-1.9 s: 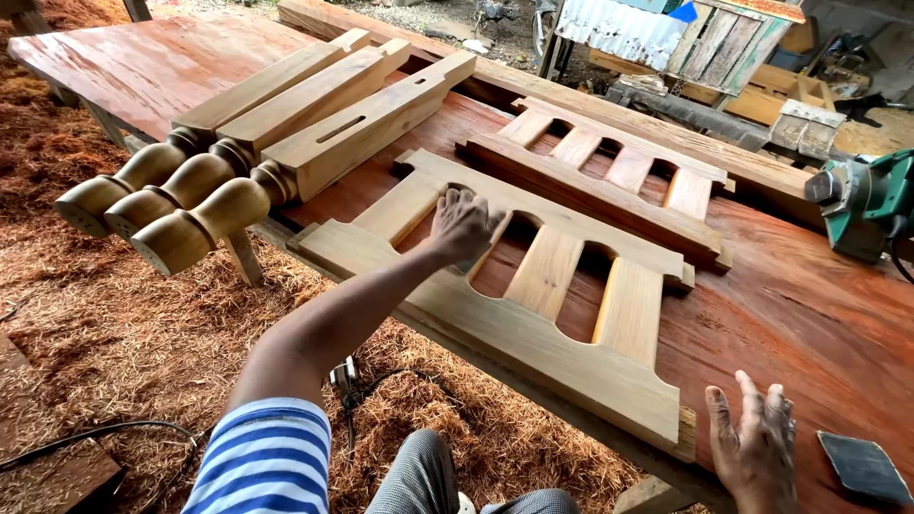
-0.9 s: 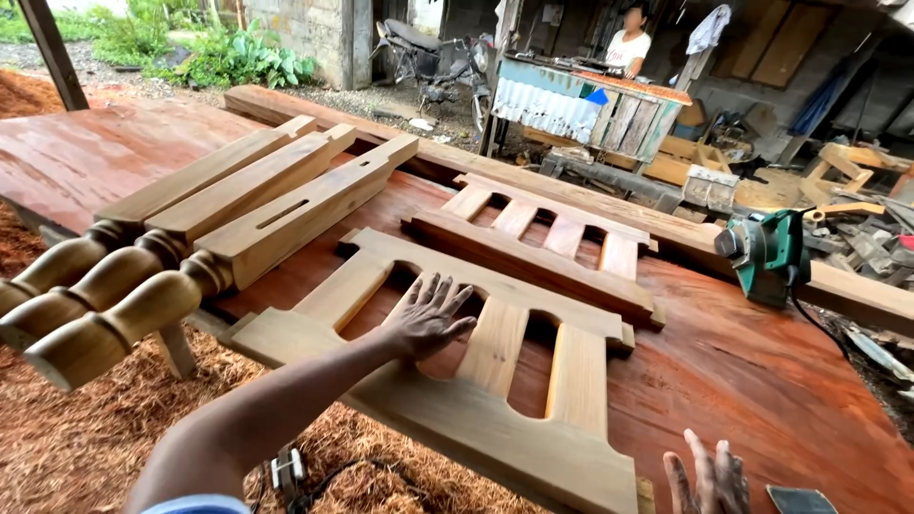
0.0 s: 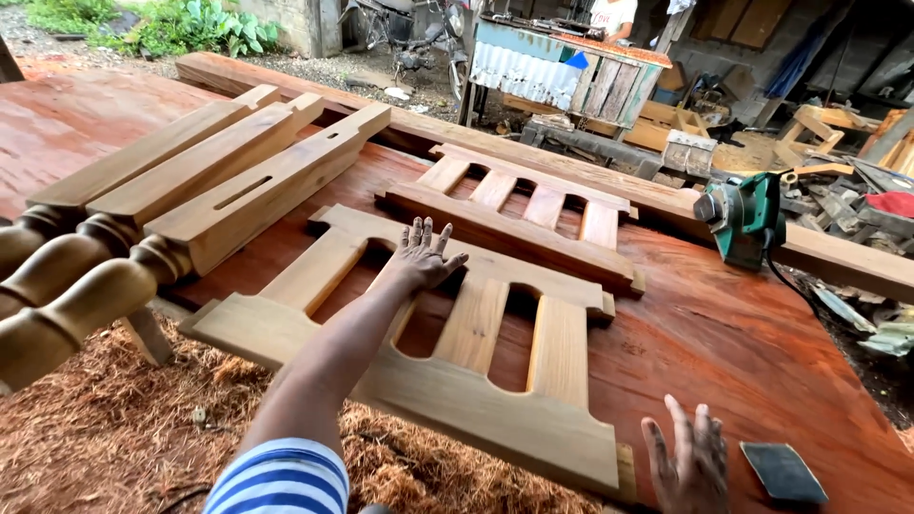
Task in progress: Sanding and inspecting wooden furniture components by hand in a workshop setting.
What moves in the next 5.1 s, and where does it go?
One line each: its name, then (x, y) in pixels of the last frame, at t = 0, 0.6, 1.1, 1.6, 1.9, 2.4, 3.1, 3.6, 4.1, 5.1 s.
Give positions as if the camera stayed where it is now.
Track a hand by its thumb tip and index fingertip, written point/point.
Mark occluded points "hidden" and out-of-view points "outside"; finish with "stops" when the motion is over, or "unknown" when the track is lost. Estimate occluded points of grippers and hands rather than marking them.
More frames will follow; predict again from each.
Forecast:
small grey sandpaper piece: (387, 330) (385, 333) (383, 335) (380, 336) (379, 336) hidden hidden hidden hidden (364, 350)
left hand: (466, 255)/(447, 220) (443, 302)/(426, 260) (459, 250)/(443, 214) (455, 253)/(438, 222) (434, 306)/(424, 265) (442, 258)/(429, 223) (442, 261)/(442, 230) (417, 311)/(412, 264) (445, 246)/(432, 211) (421, 317)/(417, 272)
right hand: (648, 429)/(675, 398) (650, 427)/(670, 400) (659, 435)/(676, 408) (654, 422)/(674, 400) (649, 429)/(668, 404) (663, 437)/(672, 411) (655, 418)/(672, 393) (654, 425)/(668, 398) (672, 430)/(687, 411) (654, 432)/(674, 405)

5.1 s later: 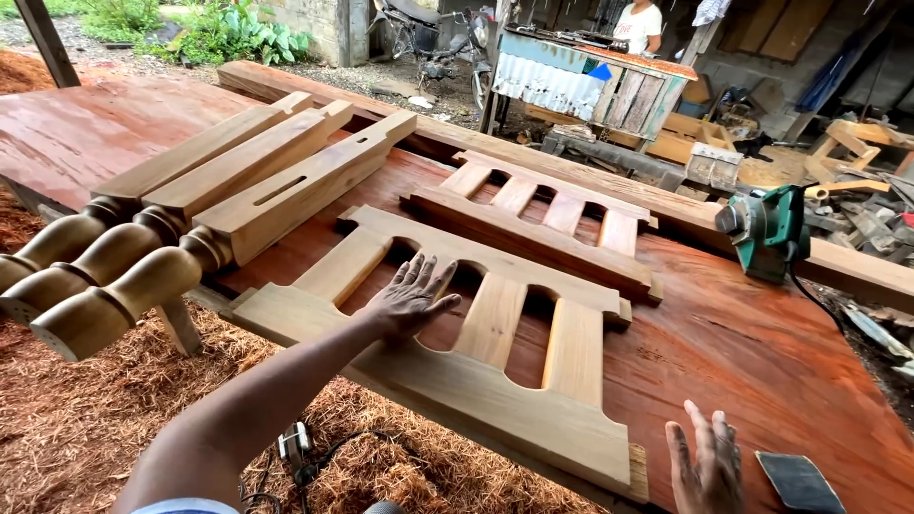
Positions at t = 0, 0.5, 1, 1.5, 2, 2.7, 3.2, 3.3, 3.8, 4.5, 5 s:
small grey sandpaper piece: (398, 328) (406, 327) (412, 326) (419, 325) hidden hidden (433, 337) (436, 336) hidden hidden hidden
left hand: (453, 301)/(450, 260) (484, 242)/(473, 209) (490, 240)/(474, 210) (474, 300)/(468, 259) (489, 242)/(475, 207) (497, 249)/(480, 219) (485, 309)/(476, 269) (483, 304)/(473, 264) (500, 242)/(482, 210) (472, 300)/(472, 263) (469, 291)/(469, 254)
right hand: (673, 425)/(695, 402) (681, 428)/(700, 406) (678, 419)/(701, 399) (675, 426)/(698, 406) (669, 375)/(686, 359) (677, 426)/(700, 405) (675, 433)/(695, 410) (677, 433)/(697, 414) (683, 446)/(708, 420) (673, 431)/(703, 408) (686, 443)/(706, 429)

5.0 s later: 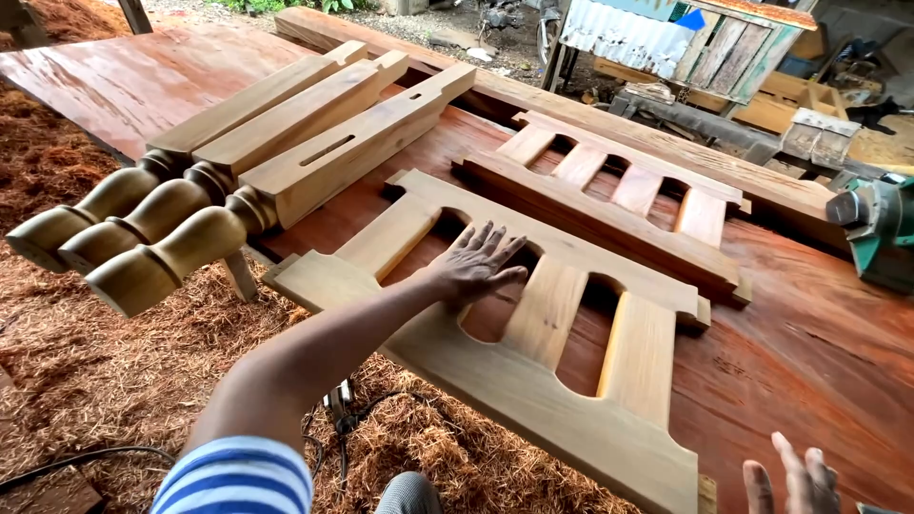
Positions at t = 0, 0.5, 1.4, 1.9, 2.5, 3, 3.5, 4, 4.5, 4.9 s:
left hand: (520, 275)/(521, 233) (545, 213)/(533, 180) (490, 260)/(497, 225) (531, 198)/(531, 167) (499, 287)/(506, 246) (518, 269)/(521, 233) (557, 215)/(568, 199) (602, 309)/(599, 267) (614, 315)/(603, 268) (634, 253)/(616, 217)
right hand: (754, 461)/(781, 449) (761, 456)/(787, 443) (748, 453)/(779, 447) (758, 466)/(789, 462) (738, 459)/(773, 438) (734, 468)/(768, 443) (728, 481)/(760, 454) (730, 465)/(771, 439) (731, 465)/(765, 436) (721, 455)/(760, 431)

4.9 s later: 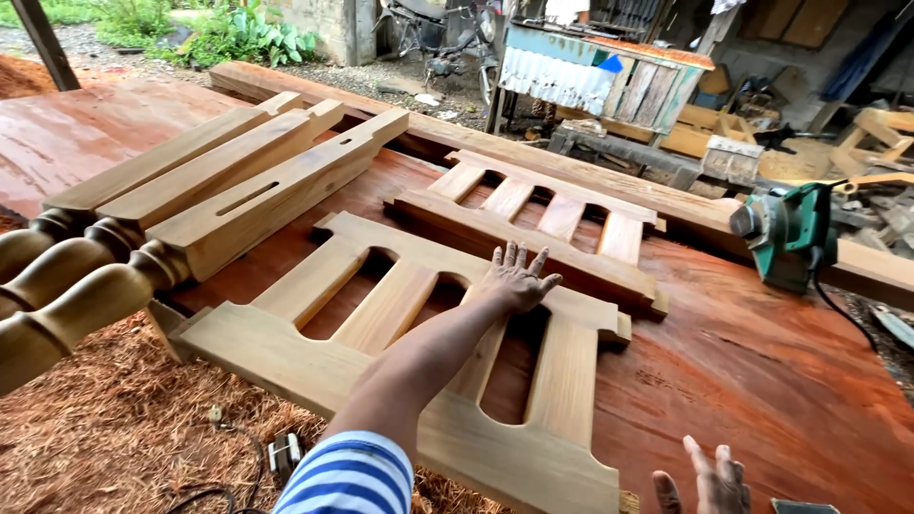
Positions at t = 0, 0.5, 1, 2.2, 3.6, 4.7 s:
left hand: (561, 278)/(544, 245) (558, 316)/(546, 279) (547, 370)/(536, 320) (533, 389)/(530, 337) (552, 366)/(546, 321) (564, 283)/(550, 250)

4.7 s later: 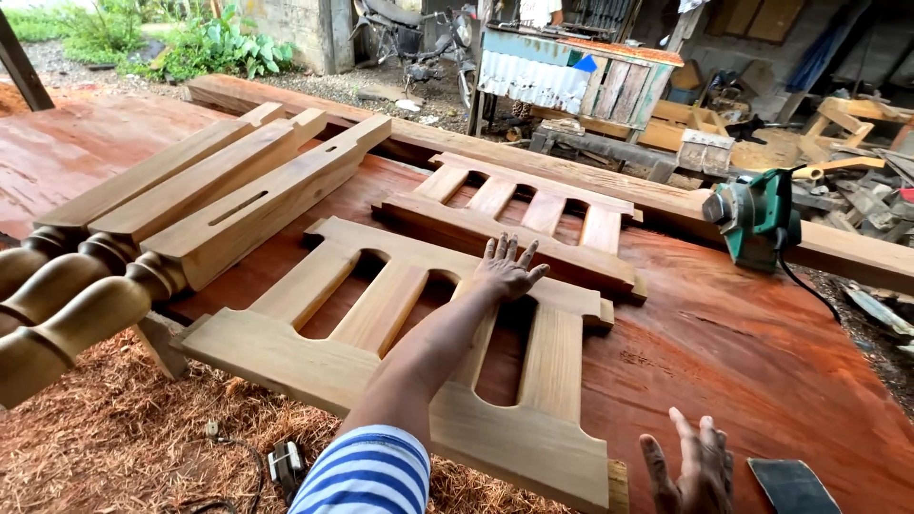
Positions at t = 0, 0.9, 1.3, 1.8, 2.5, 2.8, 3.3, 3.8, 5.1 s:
left hand: (548, 270)/(533, 239) (532, 368)/(522, 318) (543, 310)/(528, 272) (546, 287)/(529, 252) (527, 366)/(520, 314) (538, 301)/(524, 265) (531, 316)/(517, 277) (511, 371)/(509, 316) (514, 390)/(520, 337)
right hand: (649, 437)/(681, 410) (641, 455)/(675, 422) (631, 455)/(666, 418) (576, 414)/(596, 380) (574, 428)/(592, 391) (577, 435)/(593, 400) (580, 424)/(600, 389) (583, 431)/(600, 396) (590, 438)/(609, 401)

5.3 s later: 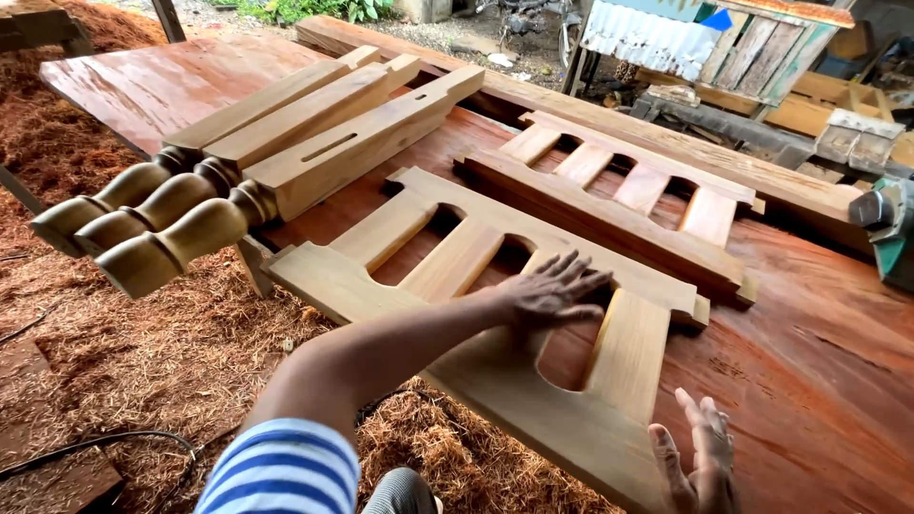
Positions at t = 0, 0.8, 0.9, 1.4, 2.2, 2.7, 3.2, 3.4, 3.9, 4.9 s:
small grey sandpaper piece: hidden hidden hidden hidden (524, 382) hidden hidden hidden hidden (590, 446)
left hand: (600, 315)/(609, 266) (566, 328)/(590, 301) (555, 352)/(583, 322) (585, 272)/(593, 235) (591, 360)/(595, 312) (627, 253)/(612, 220) (683, 288)/(676, 254) (678, 347)/(674, 309) (693, 359)/(681, 309) (683, 433)/(685, 367)
right hand: (658, 427)/(685, 394) (655, 426)/(686, 398) (656, 428)/(686, 398) (652, 424)/(676, 390) (666, 437)/(683, 406) (667, 420)/(686, 387) (686, 416)/(704, 386) (689, 427)/(702, 400) (687, 442)/(714, 405) (718, 456)/(728, 415)

